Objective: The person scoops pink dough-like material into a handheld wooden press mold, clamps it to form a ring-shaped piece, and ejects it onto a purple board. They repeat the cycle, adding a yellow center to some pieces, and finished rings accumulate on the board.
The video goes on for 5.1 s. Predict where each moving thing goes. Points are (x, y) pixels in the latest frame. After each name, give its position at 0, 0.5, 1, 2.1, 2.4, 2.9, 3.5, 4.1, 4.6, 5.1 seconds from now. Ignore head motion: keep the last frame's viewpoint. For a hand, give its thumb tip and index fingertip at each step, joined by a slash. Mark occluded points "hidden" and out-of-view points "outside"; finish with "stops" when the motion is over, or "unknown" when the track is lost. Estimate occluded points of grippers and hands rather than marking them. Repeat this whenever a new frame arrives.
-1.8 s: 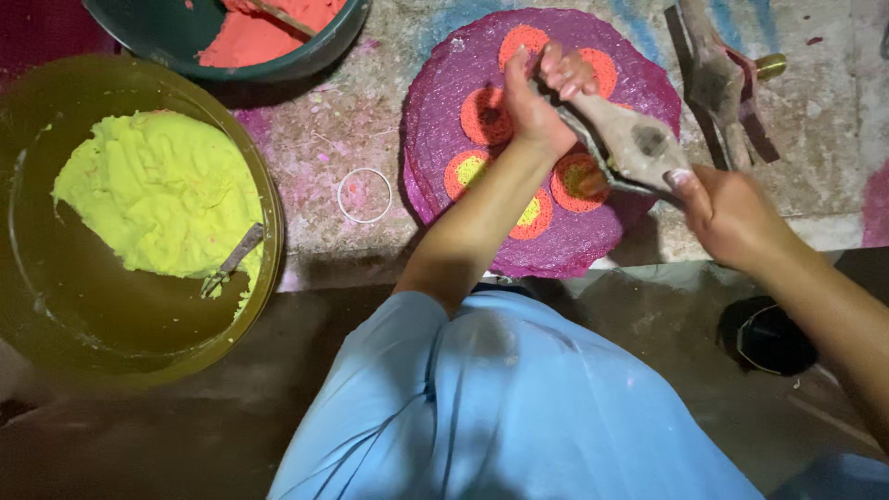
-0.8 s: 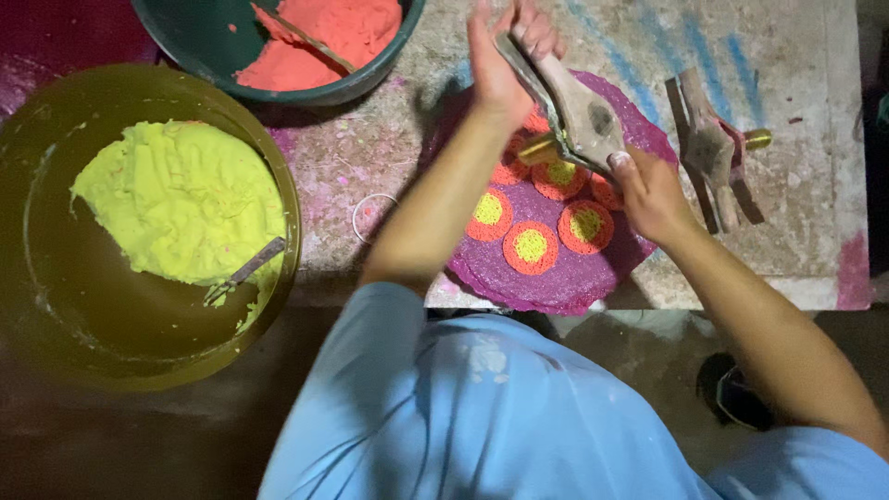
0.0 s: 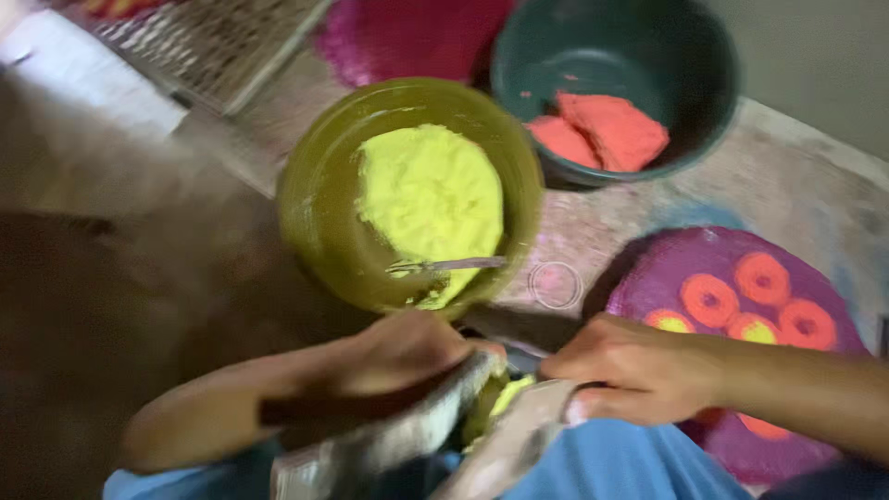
wooden press with yellow dough: (486, 417) (395, 213) (321, 231) (326, 231) (330, 212) (388, 203) (344, 164) (399, 196) (370, 200) (354, 190)
dark wooden spatula with yellow residue: (447, 264) (447, 264) (439, 249) (452, 291) (459, 228) (402, 207) (431, 175) (422, 199) (395, 207) (382, 199)
left hand: (477, 366)/(467, 370) (368, 254)/(401, 258) (345, 241)/(325, 219) (350, 239)/(325, 218) (323, 214)/(317, 188) (393, 233)/(381, 195) (359, 186)/(315, 138) (391, 198)/(395, 170) (382, 224)/(369, 183) (365, 217)/(337, 164)
right hand: (574, 418)/(581, 403) (476, 157)/(445, 135) (478, 249)/(482, 244) (480, 277)/(456, 277) (508, 222)/(485, 218) (443, 215)/(423, 202) (449, 205)/(429, 174) (436, 213)/(442, 208) (417, 214)/(402, 200) (401, 208)/(395, 193)

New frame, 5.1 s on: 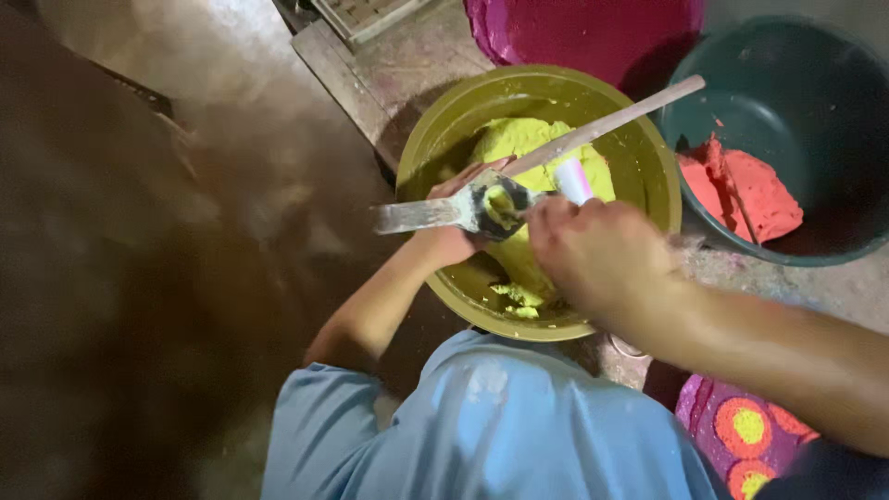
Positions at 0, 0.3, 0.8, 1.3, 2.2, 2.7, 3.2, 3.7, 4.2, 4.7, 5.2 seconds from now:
wooden press with yellow dough: (507, 197) (426, 149) (657, 297) outside outside outside outside outside outside (878, 492) (864, 415)
round purple mat with dough rings: (750, 437) (750, 437) (750, 437) (750, 437) (781, 487) (759, 456) (766, 447) (811, 430) (846, 470) stops
dark wooden spatula with yellow residue: (525, 212) (572, 183) (529, 210) stops
left hand: (504, 226)/(504, 166) (438, 180)/(432, 154) (584, 335)/(618, 313) (709, 471)/(730, 444) (831, 377)/(821, 342) (644, 377)/(639, 352) (651, 385)/(669, 351) (684, 381)/(701, 344) (716, 402)/(719, 348) (884, 363)/outside (838, 276)/(854, 286)
right hand: (570, 243)/(567, 224) (652, 238)/(632, 210) (829, 297)/(791, 203) outside outside outside outside outside outside outside (881, 474)/(816, 496)

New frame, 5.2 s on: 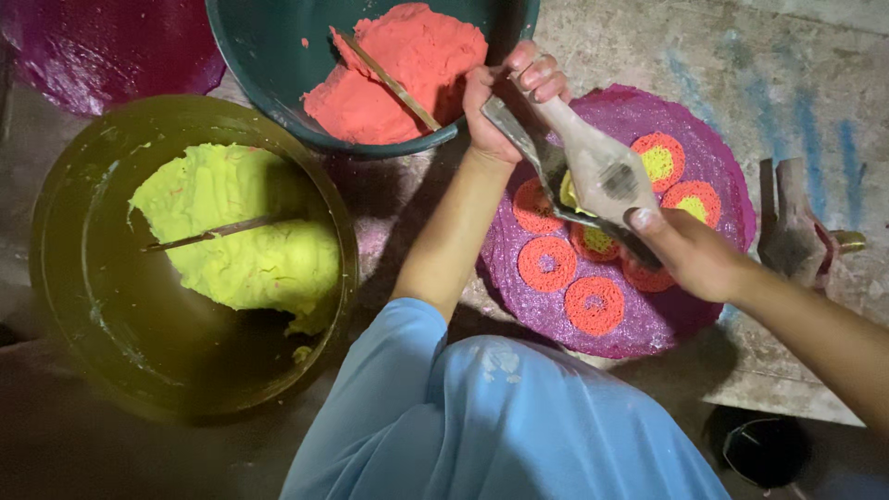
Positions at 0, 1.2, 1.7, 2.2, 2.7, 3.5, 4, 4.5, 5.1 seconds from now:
wooden press with yellow dough: (600, 178) (612, 262) (677, 326) (676, 313) (763, 283) (761, 310) (734, 357) (771, 363) (771, 363)
round purple mat with dough rings: (615, 225) (615, 225) (615, 225) (615, 225) (615, 225) (615, 225) (595, 215) (592, 219) (588, 223)
left hand: (495, 73)/(511, 71) (508, 144)/(529, 147) (572, 196)/(597, 191) (572, 178)/(597, 190) (655, 119)/(690, 147) (615, 181)/(639, 153) (476, 223)/(467, 199) (488, 200)/(491, 176) (496, 192)/(509, 159)
right hand: (641, 215)/(629, 256) (653, 276)/(646, 316) (726, 330)/(697, 369) (703, 320)/(698, 348) (800, 294)/(763, 331) (762, 359)/(736, 332) (689, 377)/(739, 396) (708, 253)/(727, 238) (717, 226)/(728, 227)

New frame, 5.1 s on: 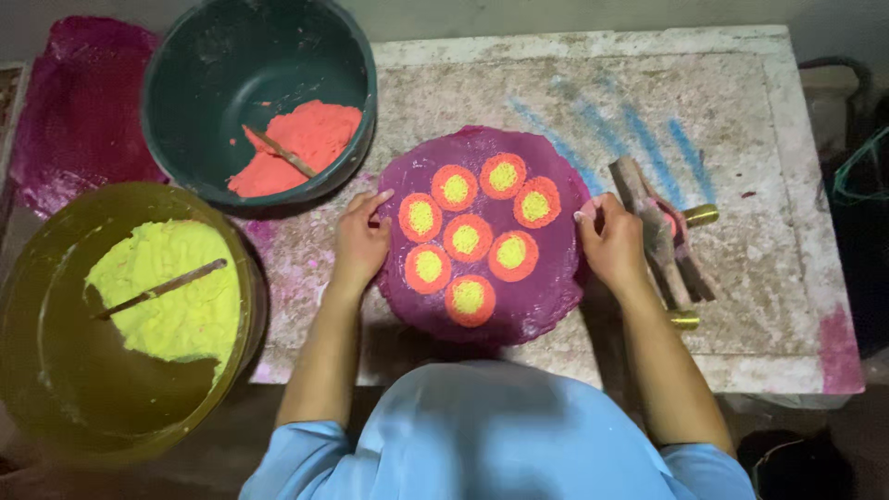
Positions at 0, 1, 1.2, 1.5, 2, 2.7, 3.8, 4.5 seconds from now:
wooden press with yellow dough: (672, 317) (672, 317) (672, 317) (672, 317) (672, 317) (644, 316) (601, 368) hidden
wooden press with pink dough: (660, 229) (660, 229) (660, 229) (660, 229) (660, 229) (660, 229) (496, 230) (285, 359)
round purple mat with dough rings: (479, 236) (714, 108) (705, 127) stops
round magenta mesh mat: hidden (471, 245) (473, 237) (466, 240) (491, 231) (508, 220) stops
thin white ring: (336, 299) (336, 299) (336, 299) (336, 299) (336, 299) (336, 299) (452, 291) (438, 261)
left hand: (387, 220)/(390, 191) (553, 121)/(560, 93) (417, 206)/(410, 180) (391, 310)/(357, 301) (445, 300)/(438, 275) (357, 337)/(350, 315) (453, 310)/(448, 250) (156, 367)/(183, 354)
right hand: (581, 216)/(592, 216) (740, 153)/(779, 115) (685, 259)/(716, 223) (690, 283)/(726, 257) (672, 321)/(707, 300) (632, 370)/(680, 358) (547, 315)/(543, 297) (340, 350)/(369, 323)

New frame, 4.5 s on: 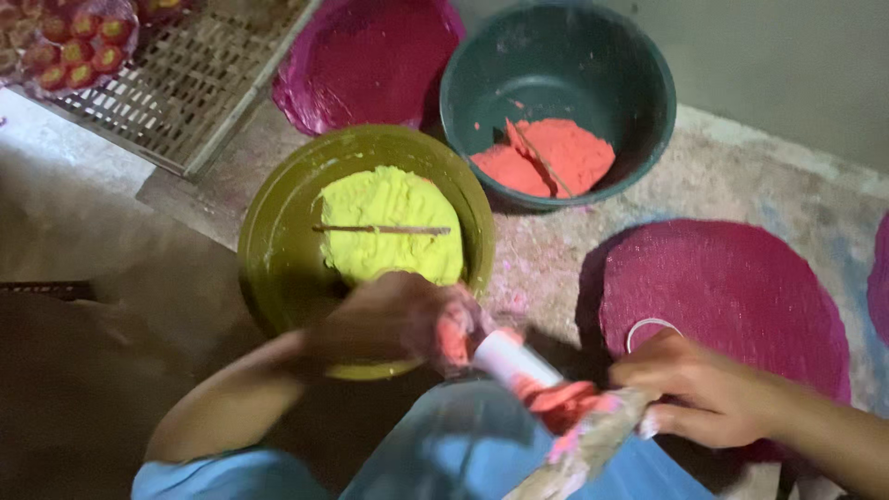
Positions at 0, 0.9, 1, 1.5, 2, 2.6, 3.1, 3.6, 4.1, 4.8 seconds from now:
wooden press with pink dough: (535, 389) (475, 83) (477, 86) (478, 84) (525, 158) (500, 112) (517, 120) (512, 168) (518, 163) (435, 69)
wooden spatula with pink residue: (539, 158) (564, 179) (566, 181) (580, 192) (518, 187) (536, 182) (569, 186) (533, 179) (524, 168) (530, 148)
left hand: (441, 344)/(456, 341) (486, 114)/(477, 99) (488, 116)/(477, 99) (490, 108)/(470, 81) (534, 181)/(542, 154) (502, 151)/(492, 113) (498, 141)/(487, 93) (505, 195)/(504, 189) (527, 194)/(523, 140) (452, 99)/(443, 83)
right hand: (641, 425)/(650, 403) (561, 162)/(557, 153) (551, 176)/(547, 165) (594, 198)/(588, 197) (558, 191)/(555, 187) (560, 225)/(552, 183) (590, 204)/(577, 181) (585, 203)/(572, 186) (545, 196)/(545, 189) (559, 191)/(547, 183)

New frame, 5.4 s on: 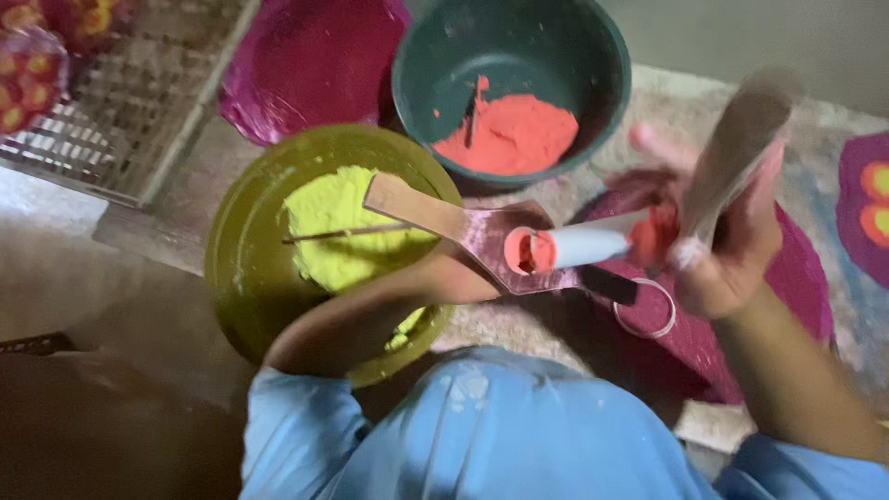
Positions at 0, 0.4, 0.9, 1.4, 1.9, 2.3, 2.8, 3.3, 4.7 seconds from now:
wooden press with pink dough: (583, 247) (653, 383) (656, 180) (493, 171) (538, 63) (595, 76) (770, 348) (707, 312) (852, 349)
left hand: (547, 284)/(538, 244) (602, 360)/(612, 315) (563, 159)/(586, 136) (453, 95)/(460, 82) (467, 15)/outside (454, 37)/(470, 16) (654, 241)/(705, 224) (592, 216)/(609, 213) (649, 304)/(649, 240)
right hand: (686, 241)/(768, 125) (687, 431)/(747, 452) (699, 318)/(643, 218) (511, 248)/(539, 176) (545, 136)/(538, 109) (664, 129)/(616, 130) (857, 409)/(764, 394) (770, 349)/(753, 367) outside/(840, 422)

